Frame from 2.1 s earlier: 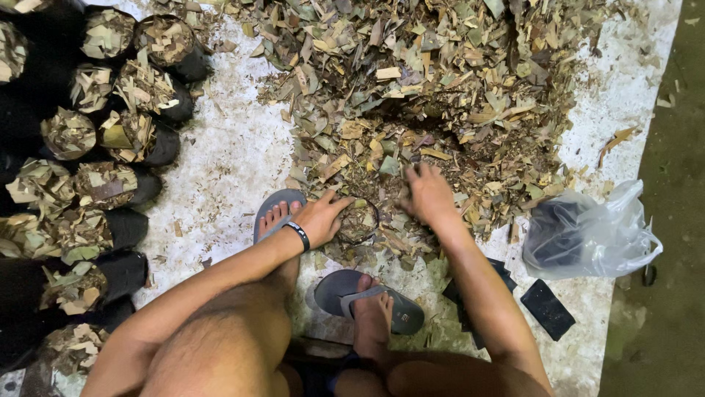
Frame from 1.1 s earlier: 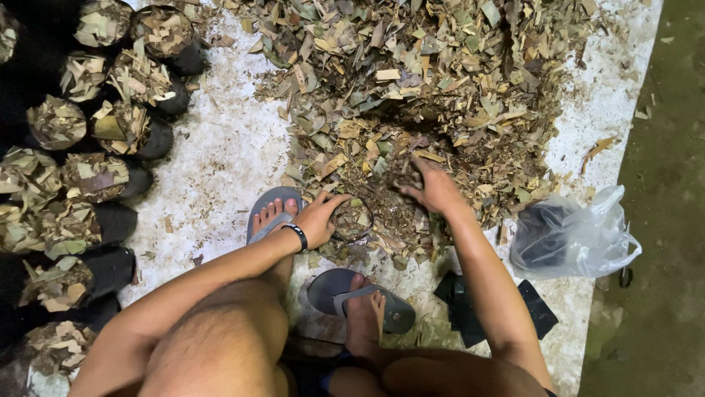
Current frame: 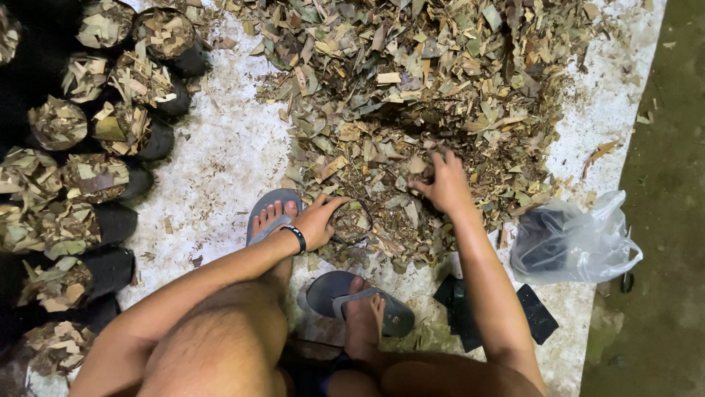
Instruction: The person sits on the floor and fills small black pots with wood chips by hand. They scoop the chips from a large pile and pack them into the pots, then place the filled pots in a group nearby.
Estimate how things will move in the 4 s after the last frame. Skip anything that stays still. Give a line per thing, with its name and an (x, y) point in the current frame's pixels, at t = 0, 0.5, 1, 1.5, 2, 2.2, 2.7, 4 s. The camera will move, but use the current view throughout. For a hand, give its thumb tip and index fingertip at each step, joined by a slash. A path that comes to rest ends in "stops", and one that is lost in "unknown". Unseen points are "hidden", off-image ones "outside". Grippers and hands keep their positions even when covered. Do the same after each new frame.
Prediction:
small black plastic pot with wood chips: (350, 222) (350, 221) (352, 221) (362, 209) (358, 212) (358, 215) (348, 216) (352, 210)
left hand: (326, 226)/(349, 199) (326, 226)/(348, 199) (328, 225)/(351, 197) (339, 213)/(362, 184) (339, 216)/(359, 188) (340, 217)/(361, 191) (334, 219)/(348, 191) (331, 215)/(350, 196)
right hand: (411, 187)/(432, 155) (389, 198)/(391, 154) (407, 187)/(402, 165) (409, 177)/(422, 163) (402, 181)/(420, 158) (392, 191)/(394, 184) (359, 241)/(349, 202) (349, 233)/(343, 215)

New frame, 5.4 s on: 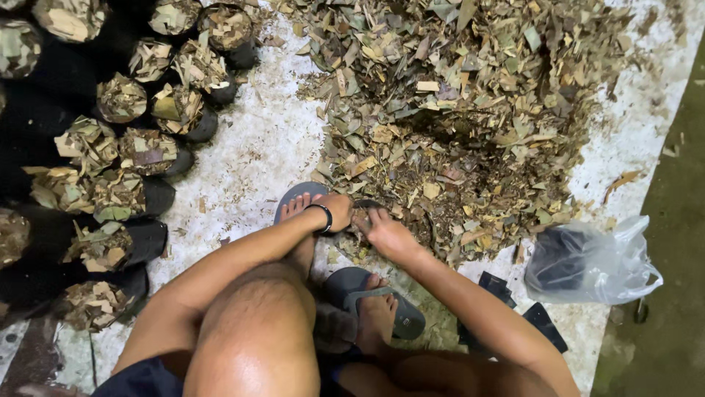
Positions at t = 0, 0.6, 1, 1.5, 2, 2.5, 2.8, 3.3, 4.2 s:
left hand: (349, 217)/(343, 216) (366, 226)/(343, 230) (356, 221)/(349, 222) (369, 226)/(341, 240) (354, 223)/(344, 229) (351, 220)/(342, 222) (351, 220)/(341, 221) (350, 218)/(345, 201) (351, 216)/(354, 198)
right hand: (375, 235)/(355, 213) (376, 230)/(364, 203) (372, 230)/(358, 205) (383, 231)/(369, 197) (371, 224)/(366, 198) (391, 215)/(365, 206) (383, 227)/(357, 215) (404, 219)/(394, 202) (440, 215)/(444, 190)

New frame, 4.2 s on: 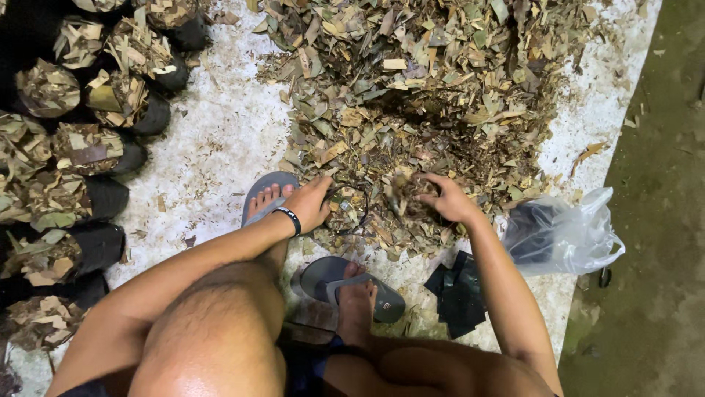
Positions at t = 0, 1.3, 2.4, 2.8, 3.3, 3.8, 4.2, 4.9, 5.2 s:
left hand: (326, 204)/(328, 185) (325, 205)/(329, 185) (332, 200)/(328, 193) (331, 198)/(327, 191) (330, 196)/(332, 188) (329, 197)/(326, 194) (345, 218)/(356, 198) (349, 230)/(360, 221) (356, 229)/(370, 214)
right hand: (417, 198)/(421, 173) (402, 207)/(409, 185) (409, 198)/(410, 183) (349, 226)/(345, 193) (349, 229)/(337, 204) (338, 236)/(332, 210) (379, 215)/(378, 203) (364, 226)/(366, 229) (368, 225)/(367, 225)

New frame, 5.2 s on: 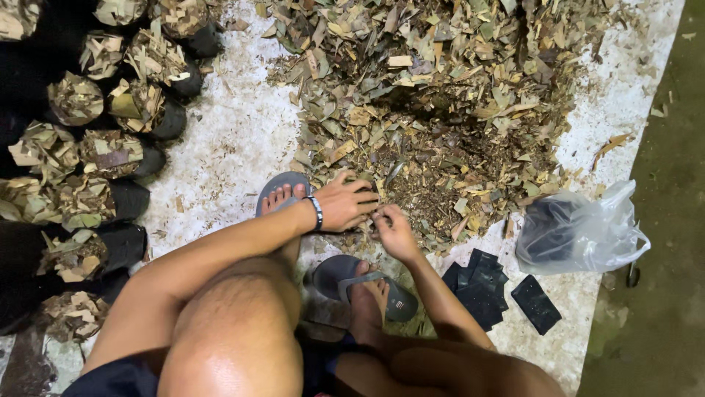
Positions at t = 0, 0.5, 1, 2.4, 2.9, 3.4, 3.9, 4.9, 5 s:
left hand: (362, 220)/(375, 206) (359, 229)/(366, 224) (352, 224)/(358, 219) (348, 221)/(347, 218) (348, 194)/(338, 164) (345, 206)/(349, 183) (351, 201)/(349, 177) (335, 215)/(335, 191) (334, 213)/(335, 189)
right hand: (376, 217)/(375, 218) (373, 224)/(373, 208) (373, 222)/(375, 215) (375, 217)/(369, 214) (375, 205)/(379, 192) (353, 203)/(364, 185) (358, 204)/(375, 184) (362, 213)/(361, 202) (363, 213)/(361, 206)

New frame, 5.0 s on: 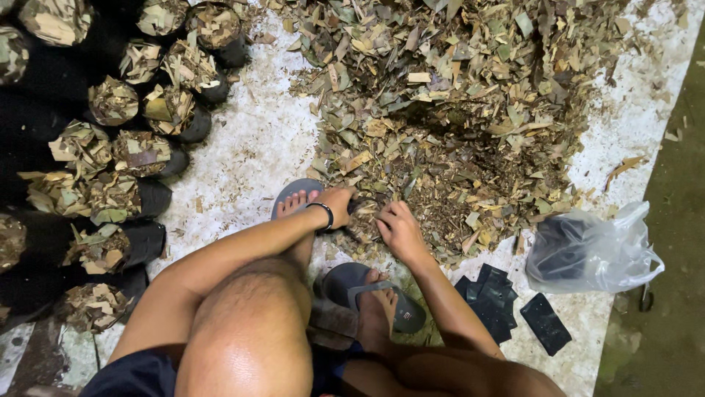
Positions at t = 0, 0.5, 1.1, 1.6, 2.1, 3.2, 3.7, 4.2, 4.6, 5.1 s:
small black plastic pot with wood chips: (366, 221) (362, 216) (361, 217) (359, 216) (374, 213) (373, 213) (373, 216) (367, 207) (342, 190) (60, 209)
left hand: (349, 222)/(351, 199) (348, 221)/(343, 205) (350, 213)/(355, 198) (351, 214)/(352, 197) (363, 215)/(377, 196) (364, 244)/(381, 217) (370, 214)/(368, 210) (336, 231)/(344, 176) (346, 205)/(326, 142) (149, 183)/(53, 180)
right hand: (379, 223)/(377, 216) (377, 223)/(371, 202) (370, 226)/(363, 211) (355, 250)/(352, 232) (396, 223)/(389, 214) (364, 240)/(391, 194) (359, 238)/(396, 192) (352, 223)/(396, 185) (333, 201)/(383, 149) (292, 250)/(296, 180)

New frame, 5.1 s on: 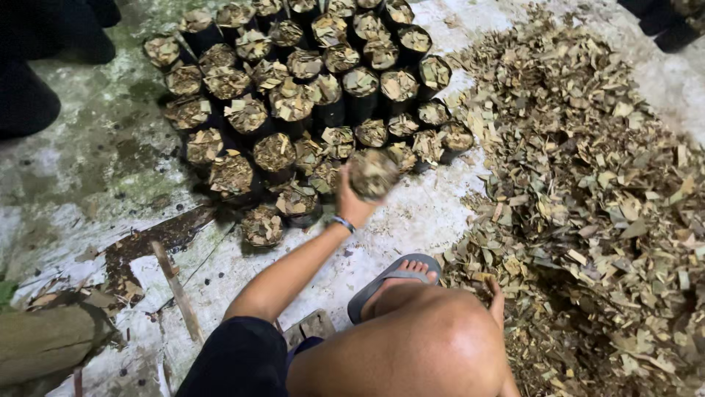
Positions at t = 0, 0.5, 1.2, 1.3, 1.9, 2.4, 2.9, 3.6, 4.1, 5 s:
small black plastic pot with wood chips: (372, 175) (391, 218) (346, 133) (337, 141) (314, 105) (302, 107) (295, 107) (304, 136) (304, 136) hidden
left hand: (388, 198)/(353, 165) (435, 210)/(397, 164) (366, 135)/(337, 89) (338, 144)/(322, 113) (224, 186)/(213, 181) (230, 195)/(222, 188) (226, 193)/(222, 189) (265, 190)/(272, 199) outside (367, 283)/(384, 266)
right hand: (448, 291)/(486, 251) (494, 258)/(515, 215) (354, 146)/(380, 93) (340, 164)/(368, 116) (309, 152)/(343, 125) (314, 158)/(344, 127) (306, 161)/(345, 125) (385, 185)/(388, 187) outside/(695, 138) outside

